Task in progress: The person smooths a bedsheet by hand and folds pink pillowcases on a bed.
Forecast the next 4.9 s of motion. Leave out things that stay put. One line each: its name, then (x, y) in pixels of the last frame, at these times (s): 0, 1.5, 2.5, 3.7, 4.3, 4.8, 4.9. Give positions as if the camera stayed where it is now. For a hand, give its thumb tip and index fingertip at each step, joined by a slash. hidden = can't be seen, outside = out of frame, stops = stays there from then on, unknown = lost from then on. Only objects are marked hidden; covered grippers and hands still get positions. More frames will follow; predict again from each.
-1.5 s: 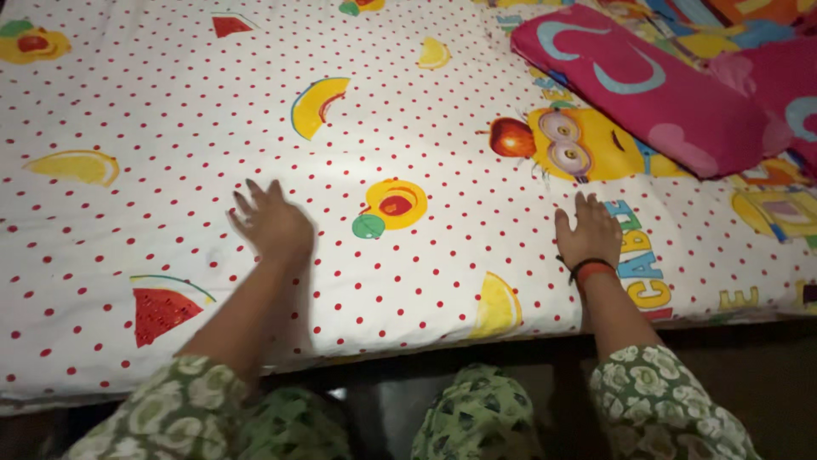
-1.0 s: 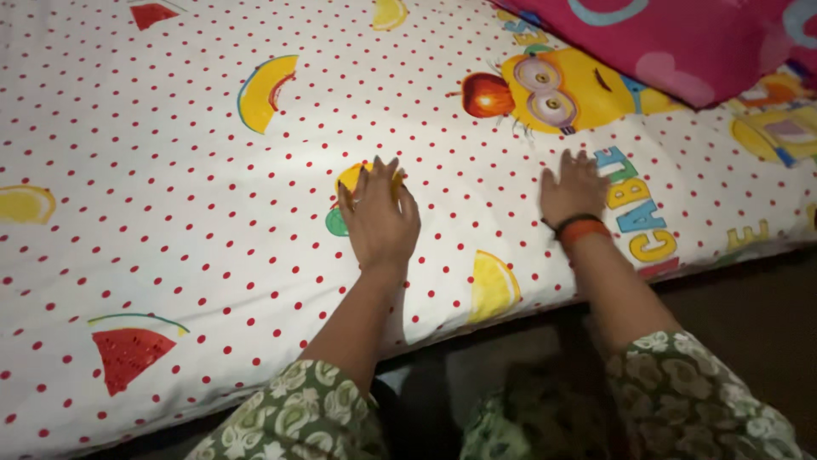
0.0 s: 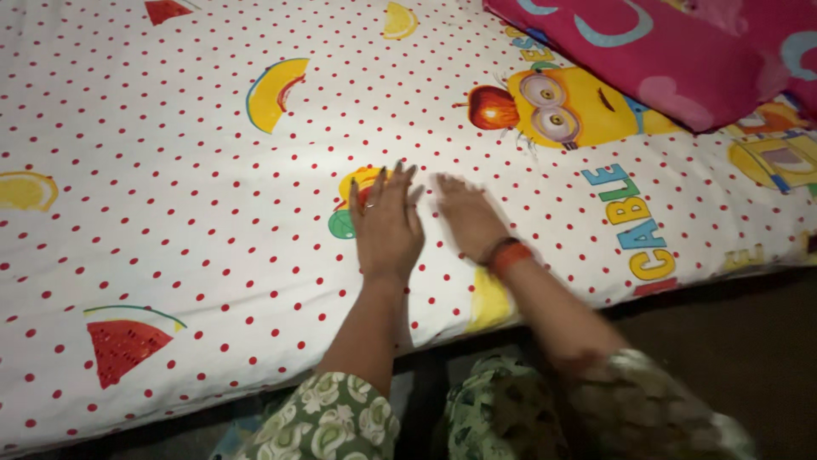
left hand: (404, 205)/(406, 169) (402, 197)/(407, 183) (644, 196)/(622, 166) (641, 198)/(633, 154) (637, 204)/(638, 158) stops
right hand: (462, 215)/(454, 198) (633, 197)/(663, 174) (649, 201)/(678, 169) outside (775, 173)/(806, 155) (639, 192)/(638, 167) (709, 180)/(725, 158)

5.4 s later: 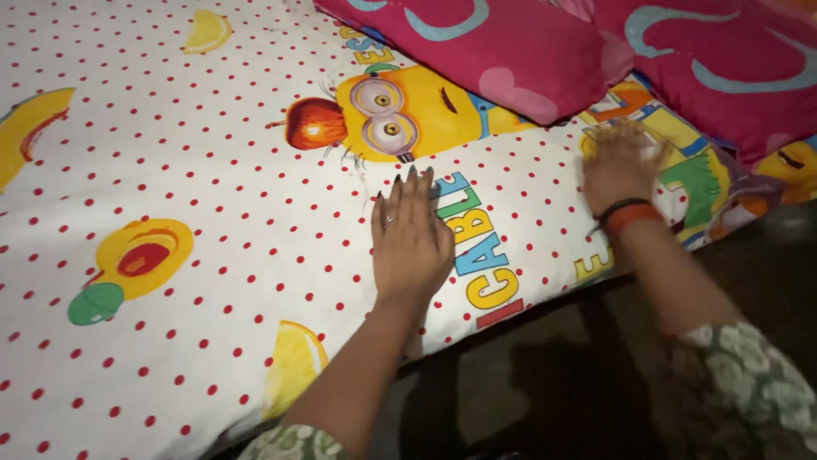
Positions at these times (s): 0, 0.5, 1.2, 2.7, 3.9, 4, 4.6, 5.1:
right hand: (574, 168)/(592, 144) (576, 187)/(594, 159) (592, 193)/(632, 176) unknown

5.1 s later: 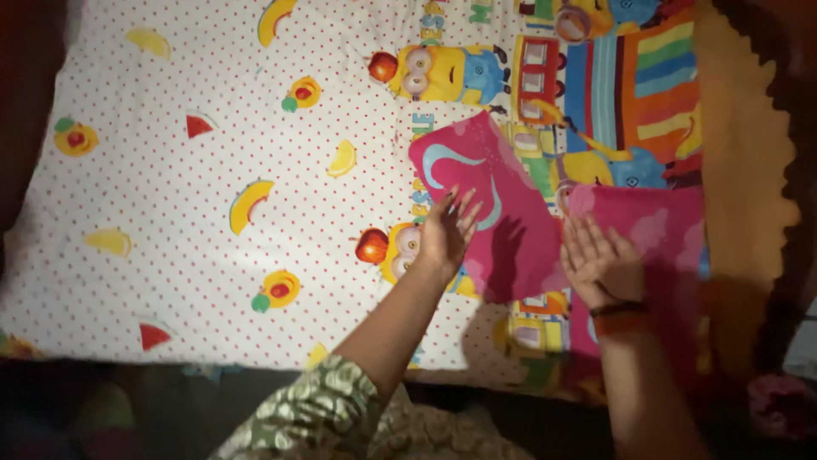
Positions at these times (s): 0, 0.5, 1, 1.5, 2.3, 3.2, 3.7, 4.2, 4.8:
pink pillow with blue heart pattern: (490, 202) (490, 202) (490, 202) (490, 202) (494, 197) (564, 203) (570, 245) (663, 297) outside
left hand: (449, 197)/(460, 185) (502, 213)/(506, 199) (478, 236)/(482, 225) (472, 239)/(475, 235) (497, 257)/(472, 265) (531, 205)/(531, 213) (549, 227)/(555, 243) (666, 276)/(657, 295) outside
right hand: (610, 231)/(583, 214) (685, 221)/(655, 208) (663, 226)/(638, 220) (593, 201)/(578, 203) (556, 250)/(555, 254) (631, 177)/(634, 170) (622, 250)/(661, 212) (707, 347)/(701, 309) outside

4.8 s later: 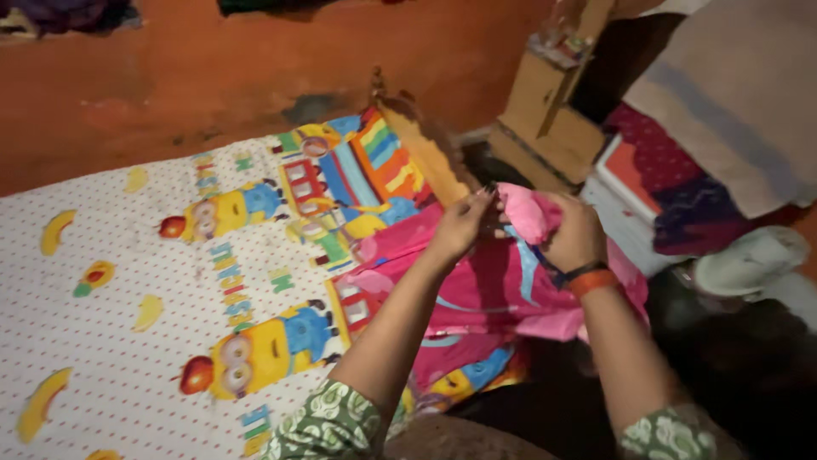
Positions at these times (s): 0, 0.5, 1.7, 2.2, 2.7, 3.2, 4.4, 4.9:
pink pillow with blue heart pattern: (504, 275) (708, 290) (716, 120) (709, 99) (659, 86) (565, 16) (396, 63) (397, 109)
left hand: (493, 198)/(497, 206) (645, 268)/(624, 222) (710, 87)/(678, 100) (716, 62)/(683, 77) (690, 37)/(662, 31) (549, 39)/(536, 19) (409, 81)/(393, 75) (408, 122)/(395, 120)
right hand: (533, 227)/(536, 196) (734, 243)/(728, 216) (749, 65)/(784, 31) (718, 68)/(721, 31) (668, 44)/(682, 17) outside (382, 30)/(379, 24) (378, 82)/(372, 77)

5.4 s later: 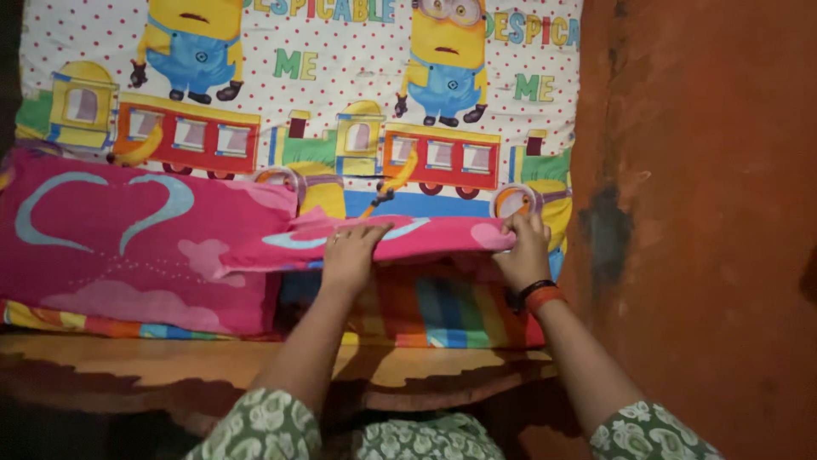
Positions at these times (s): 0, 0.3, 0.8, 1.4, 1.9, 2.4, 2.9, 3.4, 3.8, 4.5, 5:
pink pillow with blue heart pattern: (396, 240) (411, 235) (418, 235) (430, 235) (432, 230) (457, 191) (470, 154) (463, 176) (448, 205) (444, 184) (445, 169)
left hand: (367, 249)/(388, 226) (387, 252)/(406, 226) (325, 247)/(334, 223) (319, 236)/(323, 227) (312, 230)/(306, 225) (318, 145)/(314, 140) (317, 116)/(316, 109) (323, 138)/(313, 139) (311, 169)/(306, 167) (315, 153)/(304, 153) (323, 176)/(324, 173)
right hand: (498, 251)/(508, 235) (527, 246)/(533, 228) (524, 238)/(528, 219) (555, 240)/(546, 222) (561, 239)/(553, 223) (591, 176)/(587, 169) (654, 129)/(647, 128) (637, 151)/(635, 152) (619, 142)/(611, 144) (602, 105)/(608, 124) (569, 174)/(564, 174)

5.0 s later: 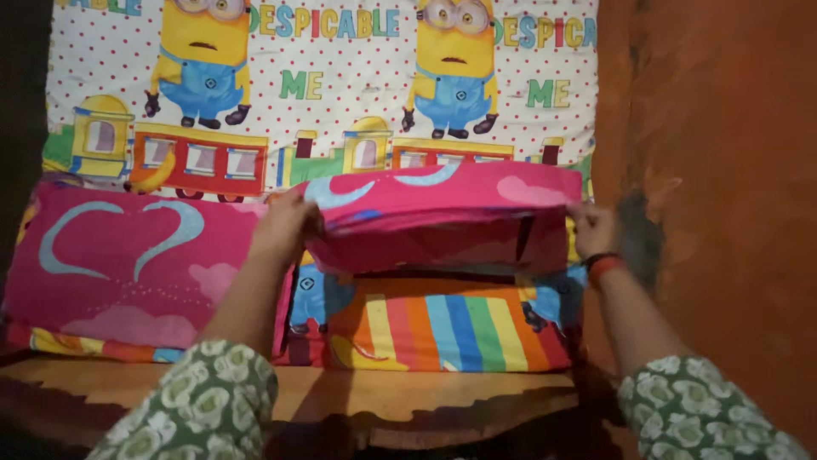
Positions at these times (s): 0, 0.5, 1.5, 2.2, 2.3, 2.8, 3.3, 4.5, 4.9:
pink pillow with blue heart pattern: (440, 215) (436, 291) (447, 303) (464, 316) (465, 286) (481, 315) (473, 308) stops
left hand: (314, 229)/(315, 226) (333, 316)/(336, 316) (304, 320)/(295, 322) (310, 324)/(322, 329) (316, 328)/(325, 334) (335, 328)/(325, 335) (494, 251)/(486, 234) (583, 232)/(566, 229) (578, 222)/(565, 218)
right hand: (572, 213)/(567, 212) (550, 308)/(562, 315) (582, 281)/(567, 289) (586, 273)/(577, 273) (595, 266)/(588, 266) (617, 325)/(631, 326) (566, 282)/(587, 280) (601, 305)/(590, 317) (601, 345)/(594, 336)

